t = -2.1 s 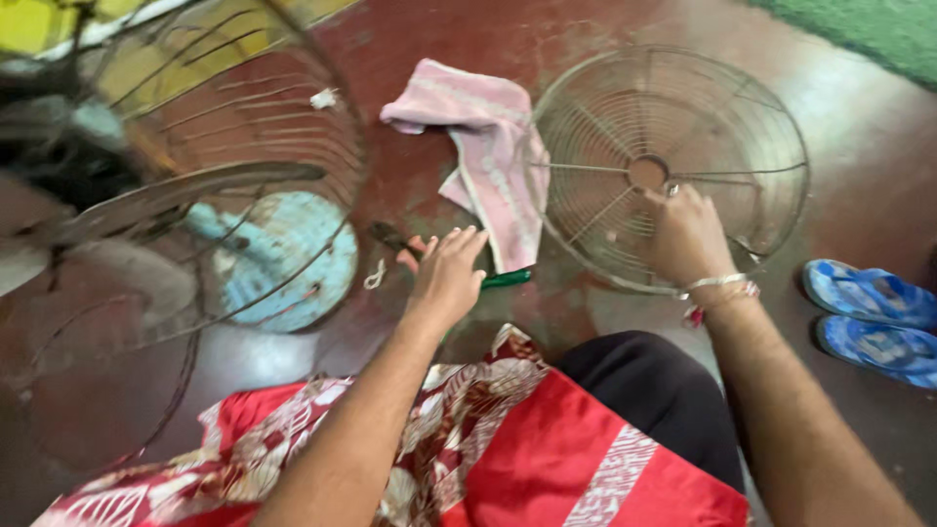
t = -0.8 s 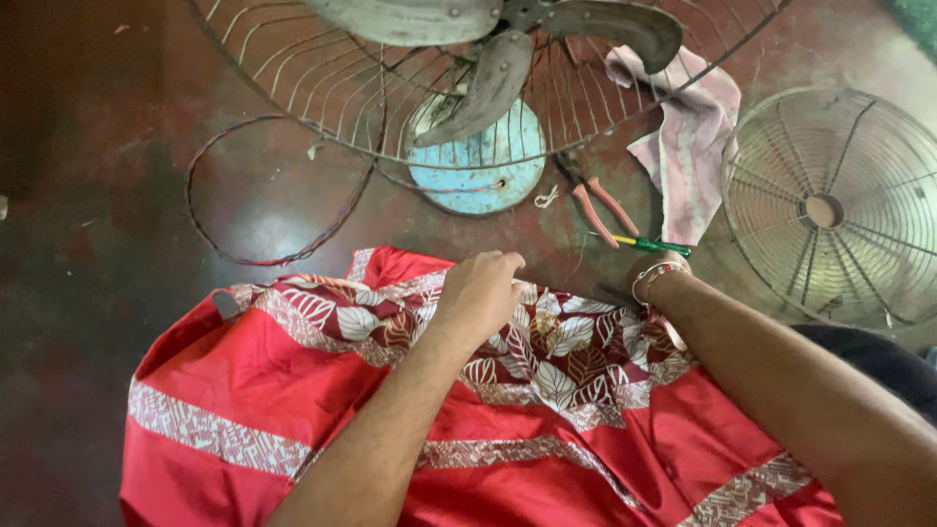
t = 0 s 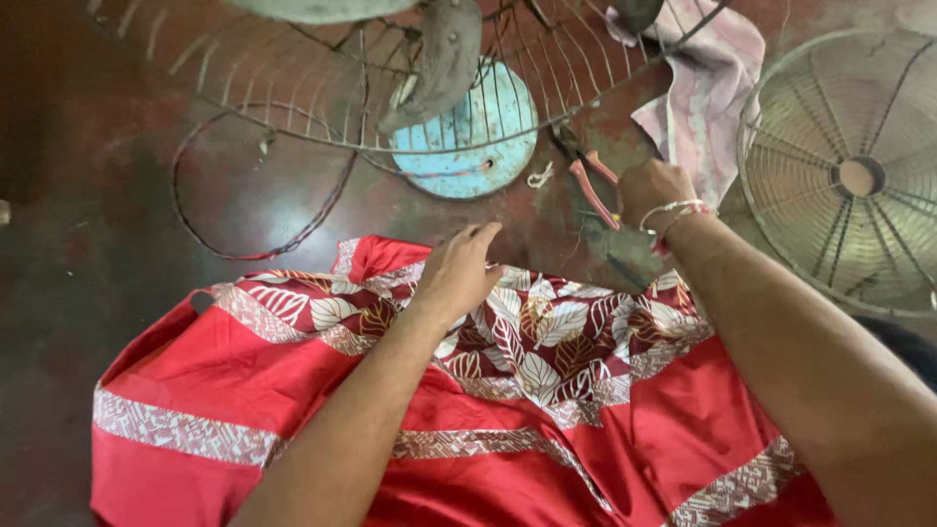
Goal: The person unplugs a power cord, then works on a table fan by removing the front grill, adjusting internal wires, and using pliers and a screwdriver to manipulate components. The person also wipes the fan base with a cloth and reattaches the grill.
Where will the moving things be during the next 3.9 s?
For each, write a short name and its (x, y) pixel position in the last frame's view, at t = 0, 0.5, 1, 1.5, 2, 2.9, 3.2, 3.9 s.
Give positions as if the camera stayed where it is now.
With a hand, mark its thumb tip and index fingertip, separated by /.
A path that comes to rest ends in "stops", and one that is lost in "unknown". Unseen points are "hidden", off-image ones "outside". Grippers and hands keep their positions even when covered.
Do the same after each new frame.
green and yellow screwdriver: hidden hidden hidden (609, 182) (529, 168) (618, 14) (594, 11) (535, 9)
table fan with blue base: (447, 51) (447, 51) (447, 51) (447, 51) (447, 51) outside outside outside
left hand: (500, 271)/(493, 225) (453, 227)/(452, 192) (451, 206)/(447, 178) (455, 200)/(450, 176) (431, 177)/(407, 118) (470, 73)/outside (441, 60)/outside (415, 71)/outside
right hand: (629, 205)/(631, 200) (621, 219)/(626, 216) (625, 219)/(627, 217) (619, 193)/(614, 185) (535, 189)/(527, 161) (633, 70)/(647, 1) (618, 51)/outside (555, 59)/outside

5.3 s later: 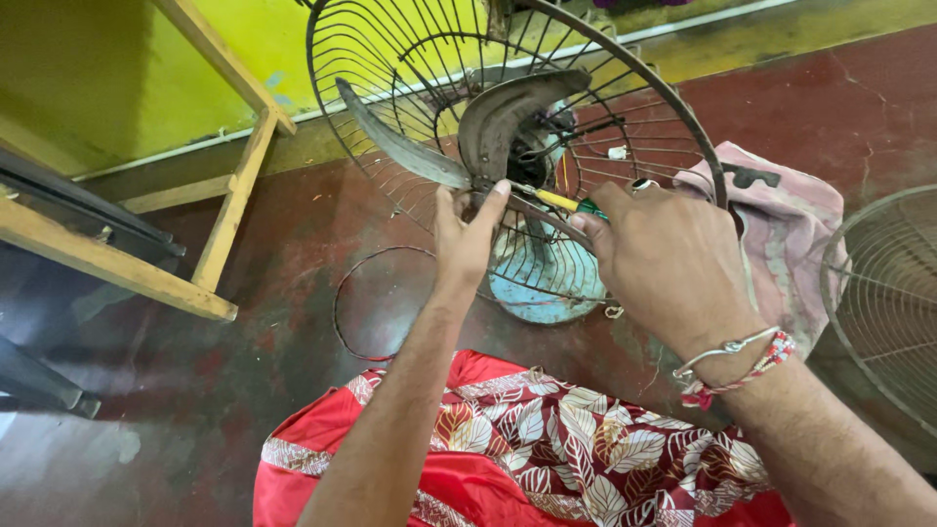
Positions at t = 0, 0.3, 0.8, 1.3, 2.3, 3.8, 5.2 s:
left hand: (508, 188)/(478, 173) (513, 197)/(477, 173) stops
right hand: (582, 221)/(611, 221) (580, 219)/(609, 224) (579, 221)/(604, 215) (581, 220)/(593, 191) (578, 216)/(610, 216) (583, 222)/(592, 192) (558, 220)/(582, 198)

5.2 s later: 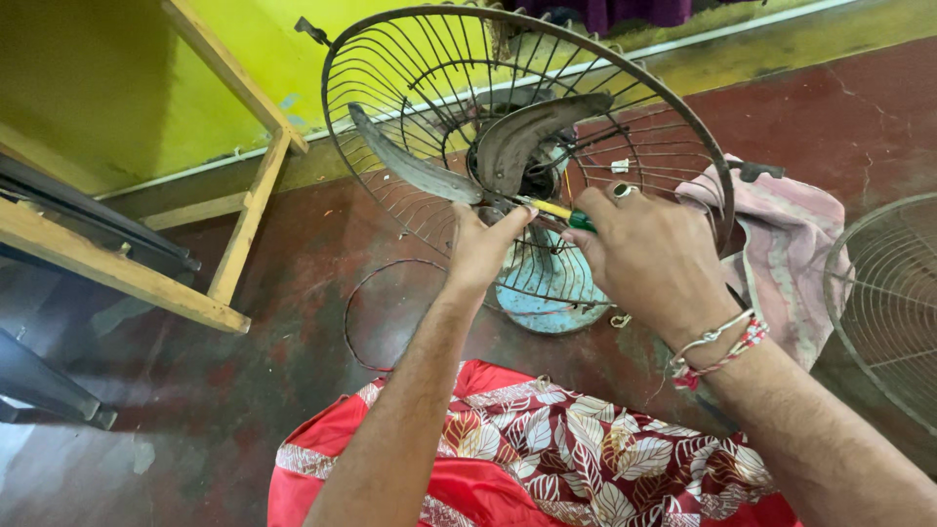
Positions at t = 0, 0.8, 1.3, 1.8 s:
right hand: (567, 231)/(590, 211) (584, 227)/(604, 210) stops

